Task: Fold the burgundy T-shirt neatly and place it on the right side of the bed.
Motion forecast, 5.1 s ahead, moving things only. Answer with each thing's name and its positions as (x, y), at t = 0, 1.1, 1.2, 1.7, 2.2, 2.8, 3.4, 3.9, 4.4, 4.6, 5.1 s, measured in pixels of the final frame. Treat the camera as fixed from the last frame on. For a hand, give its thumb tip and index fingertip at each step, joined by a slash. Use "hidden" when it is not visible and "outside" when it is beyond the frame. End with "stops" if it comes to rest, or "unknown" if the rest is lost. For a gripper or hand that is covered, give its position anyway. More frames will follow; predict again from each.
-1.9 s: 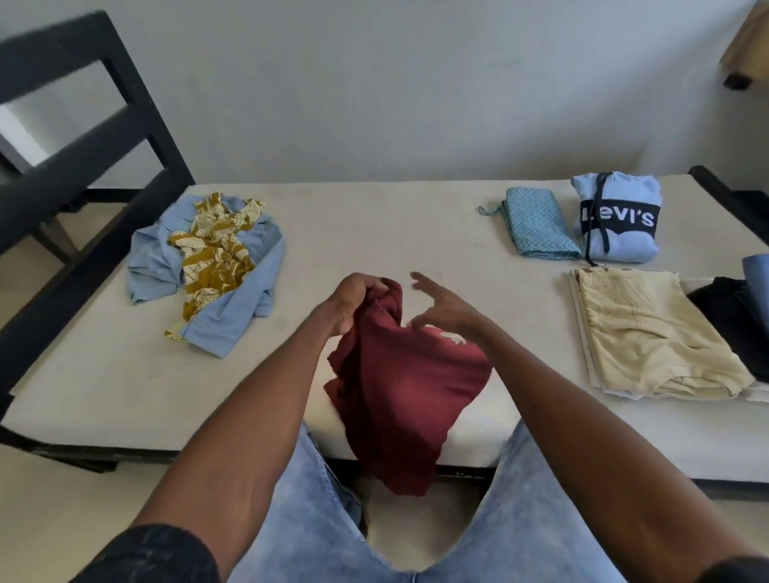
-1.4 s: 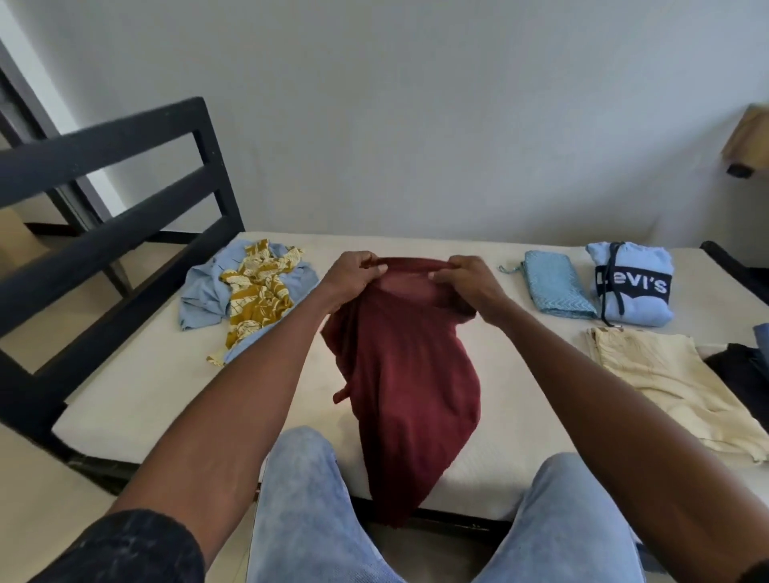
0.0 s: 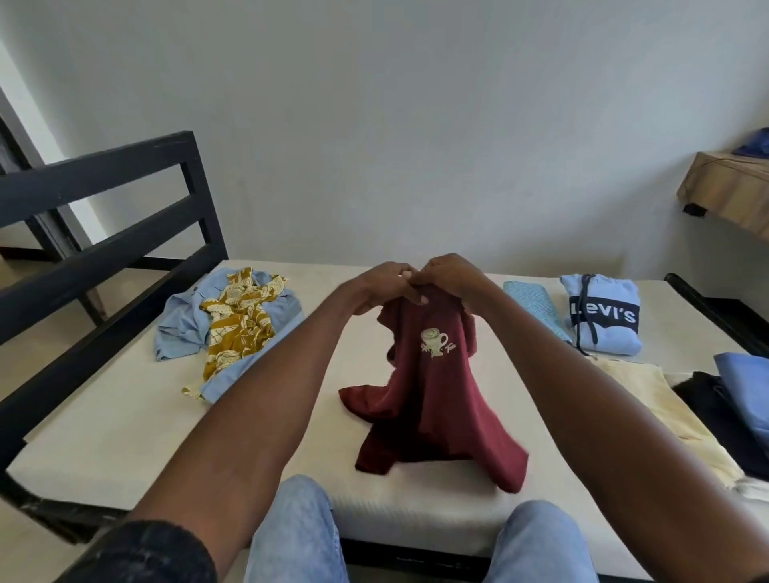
burgundy T-shirt: (433, 391) (366, 375) (356, 367) (393, 407) (405, 396) (391, 350) (405, 331) (426, 359) (423, 382) (422, 372) (407, 280)
left hand: (423, 309)/(426, 292) (323, 288)/(339, 295) (282, 287)/(297, 285) (381, 356)/(385, 339) (410, 344)/(414, 329) (368, 263)/(373, 269) (351, 240)/(346, 250) (363, 301)/(359, 307) (371, 352)/(366, 353) (344, 326)/(348, 329) (318, 286)/(323, 272)
right hand: (403, 279)/(417, 285) (356, 383)/(360, 376) (370, 364)/(373, 361) (377, 325)/(387, 329) (433, 317)/(424, 307) (463, 315)/(459, 312) (509, 275)/(506, 277) (502, 322)/(503, 327) (496, 361)/(495, 362) (495, 343)/(489, 345) (501, 291)/(504, 285)

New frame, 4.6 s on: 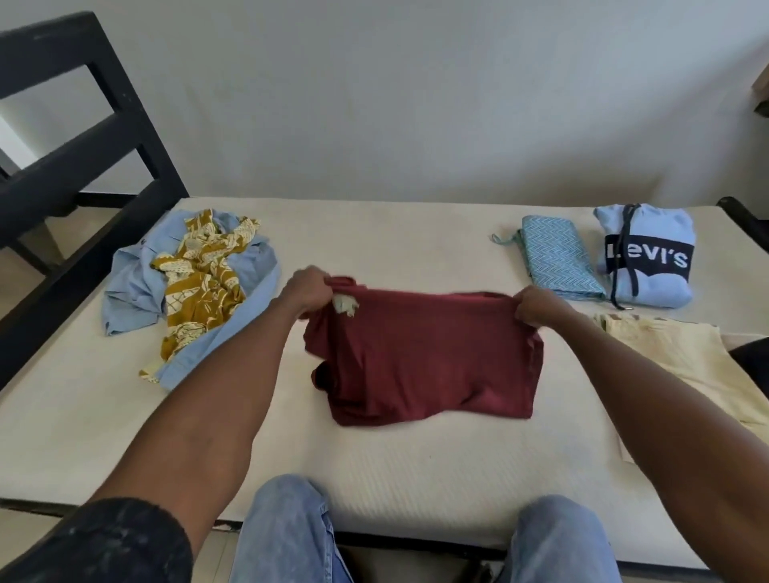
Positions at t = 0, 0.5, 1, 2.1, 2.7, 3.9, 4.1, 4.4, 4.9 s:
burgundy T-shirt: (427, 355) (405, 240) (419, 384) (425, 406) (420, 405) (406, 385) (407, 385) (406, 384) (411, 381)
left hand: (325, 298)/(329, 302) (279, 253)/(284, 232) (358, 474)/(306, 480) (322, 484)/(294, 462) (320, 437)/(317, 433) (358, 264)/(367, 269) (368, 274)/(370, 277) (369, 282)/(365, 286) (365, 272)/(354, 263)
right hand: (522, 314)/(513, 314) (539, 249)/(543, 242) (532, 440)/(537, 429) (549, 504)/(570, 504) (533, 475)/(540, 472) (427, 306)/(427, 291) (426, 306)/(428, 292) (416, 301)/(417, 299) (442, 296)/(438, 292)

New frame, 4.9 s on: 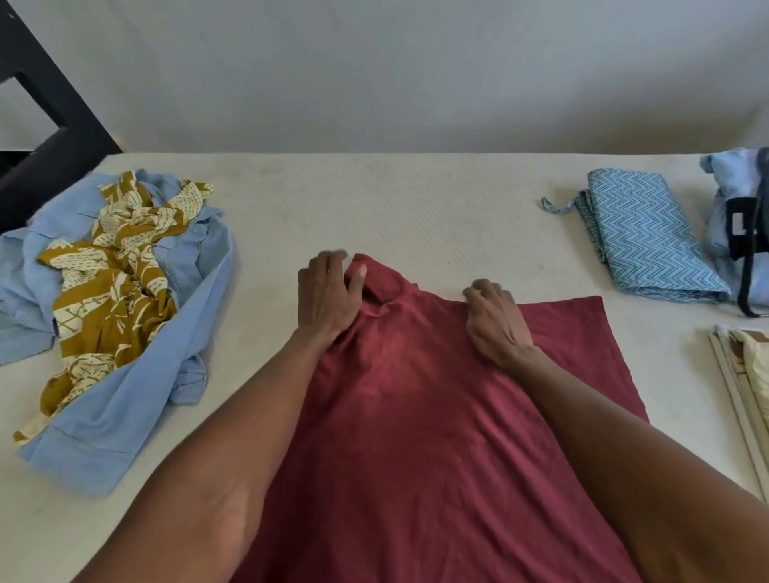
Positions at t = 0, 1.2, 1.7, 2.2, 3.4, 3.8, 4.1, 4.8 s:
burgundy T-shirt: (433, 435) (458, 444) (472, 489) (481, 523) (496, 548) (484, 446) (481, 440) (474, 450)
left hand: (359, 266)/(341, 252) (390, 317)/(385, 314) (403, 542)/(370, 488) outside outside (371, 470)/(389, 440) (351, 521)/(345, 486) (269, 423)/(264, 407)
right hand: (477, 300)/(469, 291) (545, 318)/(549, 320) (663, 538)/(715, 525) outside outside (710, 552)/(694, 527) (618, 560)/(606, 533) (378, 416)/(371, 421)

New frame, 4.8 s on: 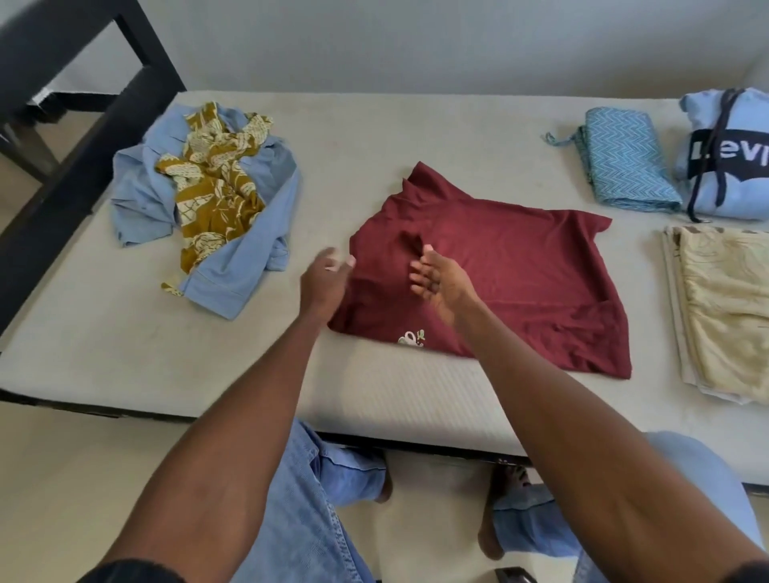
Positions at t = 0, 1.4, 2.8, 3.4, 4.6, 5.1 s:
left hand: (348, 263)/(340, 258) (367, 298)/(370, 290) (350, 302)/(364, 294) (358, 278)/(355, 262) (500, 368)/(503, 343) (513, 359)/(505, 332)
right hand: (420, 255)/(414, 262) (441, 289)/(449, 286) (457, 321)/(447, 323) (463, 314)/(453, 312) (622, 371)/(641, 374) (586, 352)/(587, 342)

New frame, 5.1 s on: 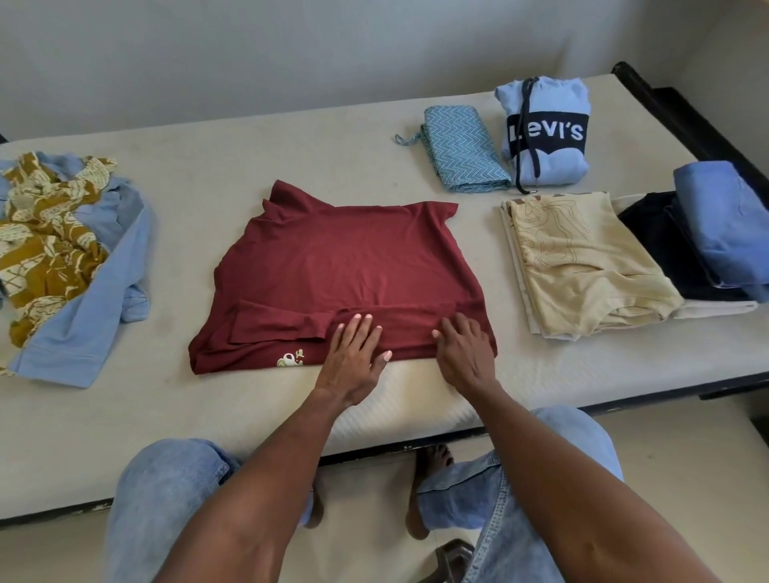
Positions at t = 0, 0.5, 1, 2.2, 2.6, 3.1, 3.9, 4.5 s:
burgundy T-shirt: (345, 282) (345, 281) (370, 294) (336, 306) stops
left hand: (384, 352)/(378, 328) (322, 285)/(322, 281) (325, 221)/(337, 196) (274, 328)/(263, 320) (389, 302)/(387, 283) (402, 315)/(391, 286) (401, 316)/(392, 288) (393, 305)/(378, 286)
right hand: (445, 328)/(449, 319) (439, 288)/(438, 287) (431, 213)/(432, 198) (459, 309)/(456, 312) (430, 285)/(428, 277) (450, 256)/(461, 254) (460, 253)/(469, 256) (461, 289)/(459, 284)

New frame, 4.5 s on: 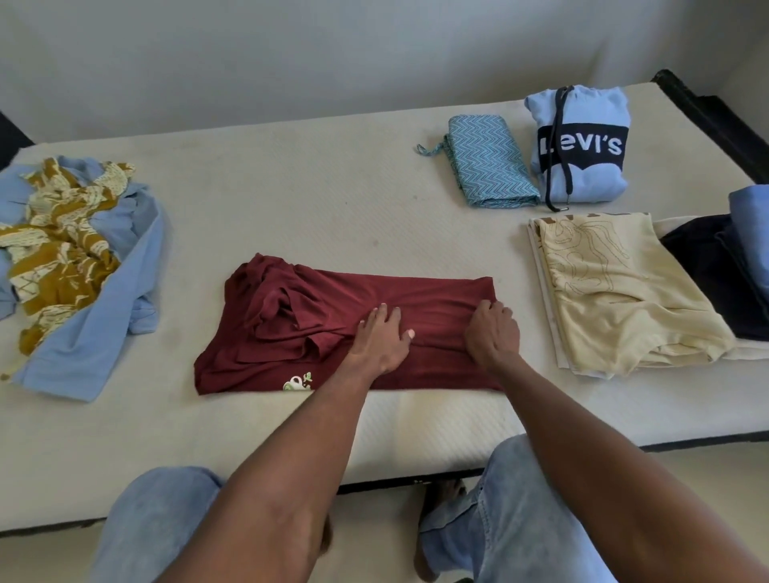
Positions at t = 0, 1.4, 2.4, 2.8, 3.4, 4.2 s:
left hand: (409, 330)/(394, 307) (244, 308)/(232, 325) (226, 344)/(238, 326) (238, 375)/(251, 364) (271, 336)/(251, 319) (481, 375)/(458, 323)
right hand: (483, 315)/(480, 309) (320, 346)/(316, 344) (341, 372)/(336, 371) (334, 365)/(327, 361) (358, 339)/(384, 318) (531, 323)/(526, 327)

